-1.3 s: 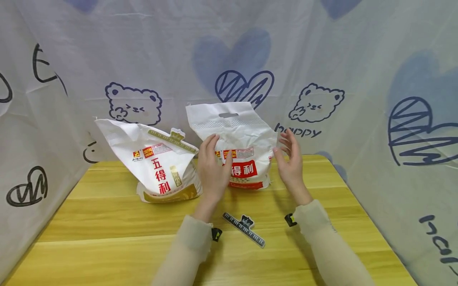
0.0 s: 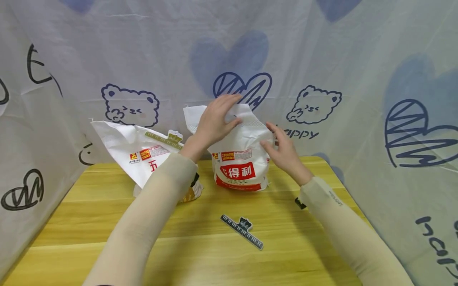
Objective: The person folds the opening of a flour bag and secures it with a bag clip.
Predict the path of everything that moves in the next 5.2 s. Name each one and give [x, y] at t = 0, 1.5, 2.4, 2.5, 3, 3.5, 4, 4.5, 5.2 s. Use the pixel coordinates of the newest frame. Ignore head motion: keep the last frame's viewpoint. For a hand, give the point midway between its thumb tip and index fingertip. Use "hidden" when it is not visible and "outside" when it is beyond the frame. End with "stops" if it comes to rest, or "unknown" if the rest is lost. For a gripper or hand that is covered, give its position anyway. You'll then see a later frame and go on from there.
left hand: [239, 110] [236, 118] [229, 128] [229, 129] [233, 129] stops
right hand: [261, 132] [261, 139] [261, 142] [262, 141] [260, 143] stops

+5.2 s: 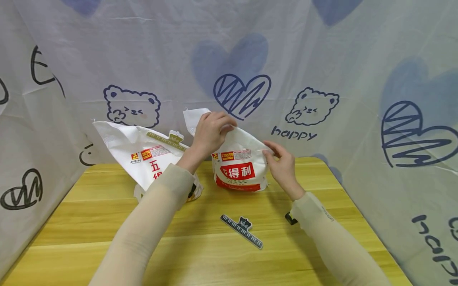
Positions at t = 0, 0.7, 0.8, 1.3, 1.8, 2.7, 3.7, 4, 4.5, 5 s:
black piano-key bag clip: [242, 230] [242, 230] [242, 230] [242, 230] [242, 230] [242, 230] [243, 230] [244, 228] [246, 222] [248, 217]
right hand: [261, 146] [264, 152] [263, 155] [257, 174] [247, 191] [239, 213] [240, 215] [242, 214] [246, 210] [250, 205]

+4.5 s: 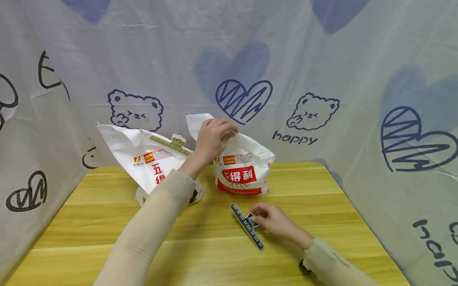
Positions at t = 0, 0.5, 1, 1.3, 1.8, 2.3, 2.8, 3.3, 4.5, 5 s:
black piano-key bag clip: [248, 226] [250, 221] [254, 211] [260, 202] [270, 185] [274, 172] [275, 161] [273, 149] [265, 136] [259, 140]
right hand: [247, 213] [251, 208] [257, 201] [263, 194] [274, 182] [279, 170] [280, 159] [278, 147] [270, 133] [264, 136]

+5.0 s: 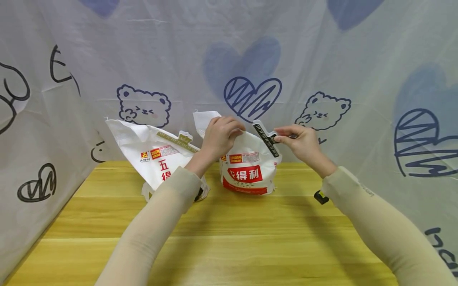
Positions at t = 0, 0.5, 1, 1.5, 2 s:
black piano-key bag clip: [266, 139] [264, 142] [261, 145] [259, 147] [259, 148]
right hand: [272, 136] [267, 139] [264, 140] [261, 142] [259, 143]

